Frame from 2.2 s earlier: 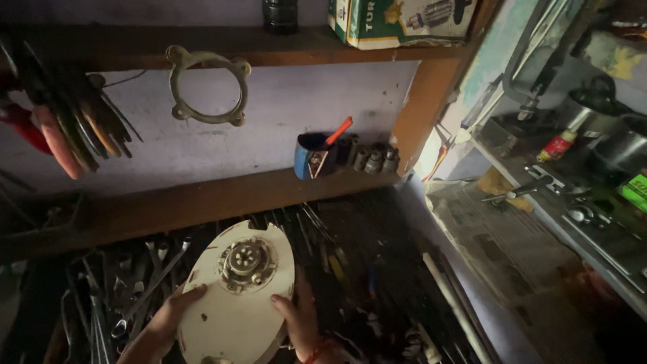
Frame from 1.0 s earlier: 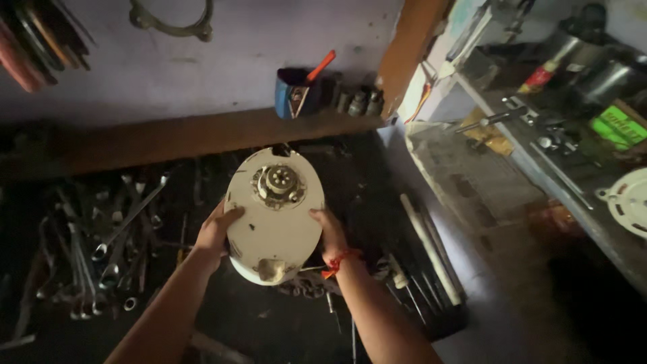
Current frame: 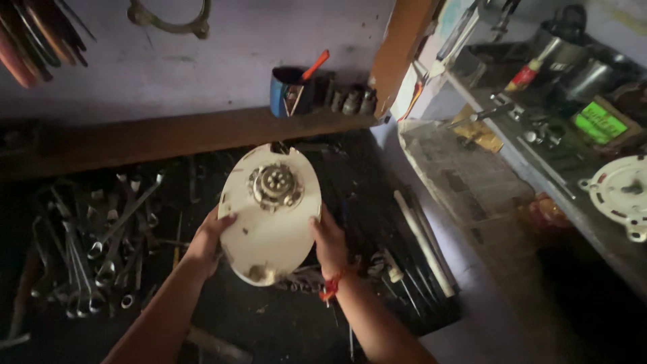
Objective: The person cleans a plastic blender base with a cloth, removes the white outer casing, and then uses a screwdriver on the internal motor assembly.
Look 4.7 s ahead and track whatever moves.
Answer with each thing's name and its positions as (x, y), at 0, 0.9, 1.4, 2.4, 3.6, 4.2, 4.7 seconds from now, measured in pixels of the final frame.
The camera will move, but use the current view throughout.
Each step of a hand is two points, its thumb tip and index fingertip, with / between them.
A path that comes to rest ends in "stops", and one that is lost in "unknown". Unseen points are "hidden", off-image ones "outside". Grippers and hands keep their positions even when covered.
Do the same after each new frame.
white oval plastic blender base: (269, 214) (284, 207) (282, 207) (279, 210) stops
left hand: (233, 215)/(239, 200) (247, 199)/(256, 189) (243, 194)/(252, 193) (234, 192)/(245, 191) (233, 191)/(248, 196) (235, 195)/(244, 197) (236, 193)/(241, 199)
right hand: (312, 222)/(314, 202) (324, 213)/(327, 195) (325, 207)/(329, 190) (354, 228)/(353, 225) (331, 227)/(334, 221) (337, 227)/(340, 219) (331, 219)/(331, 215)

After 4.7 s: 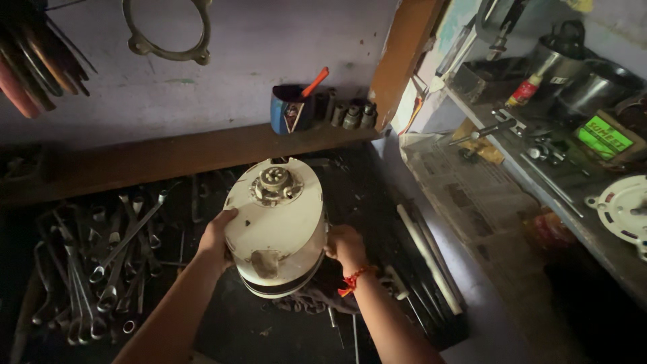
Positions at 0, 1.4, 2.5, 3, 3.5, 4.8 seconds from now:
white oval plastic blender base: (275, 226) (285, 228) (297, 224) (284, 224) (260, 232) (264, 232)
left hand: (234, 212)/(240, 217) (258, 226)/(251, 215) (268, 212)/(262, 193) (251, 207)/(245, 190) (224, 217)/(222, 207) (230, 251)/(208, 236)
right hand: (331, 235)/(331, 230) (317, 227)/(330, 215) (342, 228)/(341, 215) (325, 224)/(327, 211) (281, 241)/(310, 213) (320, 240)/(320, 225)

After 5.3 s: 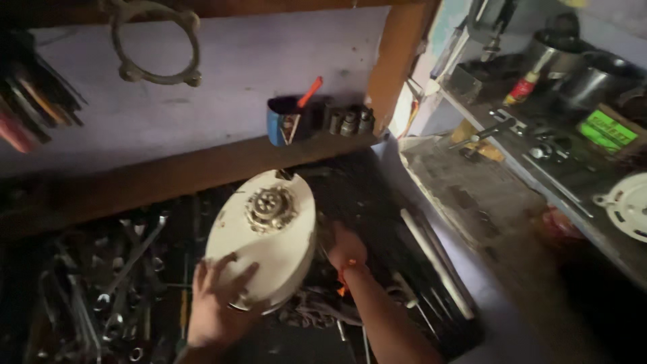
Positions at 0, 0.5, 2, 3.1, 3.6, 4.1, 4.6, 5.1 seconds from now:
left hand: (268, 307)/(261, 265) (255, 307)/(248, 264) (266, 278)/(228, 228) (220, 268)/(222, 260) (228, 267)/(222, 252) (226, 281)/(220, 261) (227, 274)/(220, 251) (231, 275)/(221, 252)
right hand: (330, 237)/(332, 224) (324, 231)/(327, 229) (282, 237)/(303, 200) (308, 202)/(302, 203) (320, 203)/(314, 210) (319, 213)/(312, 206) (318, 217)/(309, 208) (319, 218)/(316, 206)

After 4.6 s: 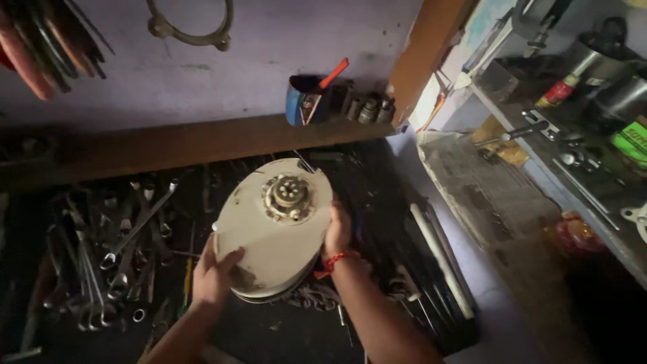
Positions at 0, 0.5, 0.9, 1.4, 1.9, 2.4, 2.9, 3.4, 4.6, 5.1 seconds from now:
white oval plastic blender base: (273, 229) (274, 231) (271, 230) (263, 230) (266, 219) (226, 238) (250, 240) (251, 242) (261, 228) (260, 230)
left hand: (240, 251)/(233, 227) (243, 252)/(234, 228) (242, 254)/(225, 230) (263, 273)/(217, 225) (275, 265)/(251, 231) (266, 280)/(272, 272) (209, 238)/(215, 233) (189, 216)/(179, 211) (207, 205)/(198, 200) (205, 205)/(197, 200)
right hand: (332, 203)/(323, 193) (333, 205)/(331, 192) (326, 208)/(322, 199) (316, 243)/(319, 240) (313, 221)/(306, 203) (244, 276)/(210, 251) (299, 269)/(265, 264) (324, 231)/(312, 214) (325, 200)/(320, 190) (318, 201)/(317, 195)

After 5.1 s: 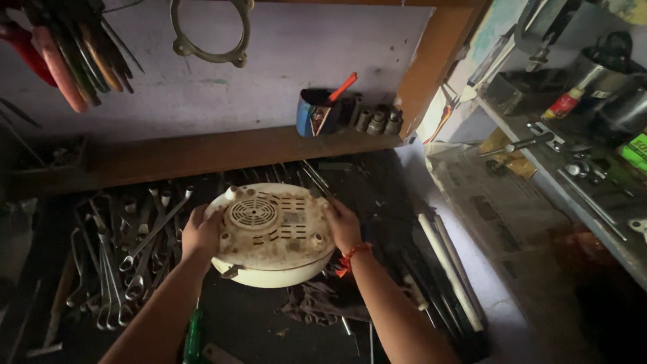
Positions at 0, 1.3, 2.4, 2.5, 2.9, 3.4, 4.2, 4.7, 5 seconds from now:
left hand: (218, 209)/(211, 205) (231, 213)/(217, 207) (225, 191)/(216, 215) (221, 191)/(212, 212) (217, 194)/(209, 210) (243, 188)/(238, 195) (239, 193)/(232, 205) (234, 189)/(229, 204) (248, 192)/(233, 203)
right hand: (326, 207)/(325, 202) (327, 222)/(324, 220) (332, 210)/(329, 199) (332, 207)/(329, 200) (331, 209)/(329, 202) (332, 210)/(330, 200) (318, 200)/(322, 205) (325, 202)/(322, 203) (324, 200)/(325, 204)

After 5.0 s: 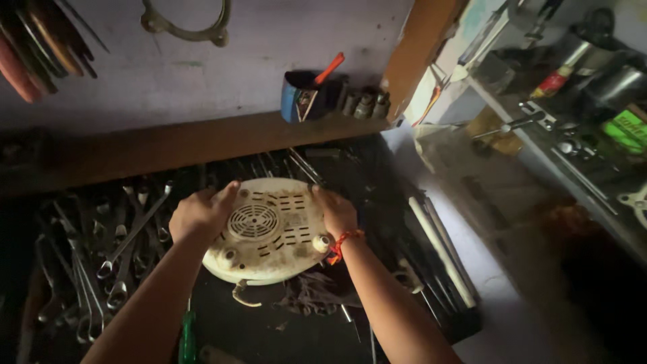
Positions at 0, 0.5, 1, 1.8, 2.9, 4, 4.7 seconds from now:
blue and red handled screwdriver: hidden (361, 238) (361, 238) (361, 238) hidden (377, 190) (437, 162)
left hand: (237, 184)/(221, 197) (230, 184)/(230, 179) (238, 186)/(235, 178) (269, 192)/(250, 171) (275, 197)/(249, 171) stops
right hand: (318, 190)/(318, 194) (431, 195)/(436, 179) (501, 220)/(492, 210) (492, 220)/(491, 212) (325, 218)/(329, 212) (375, 193)/(373, 188) (427, 165)/(457, 145)

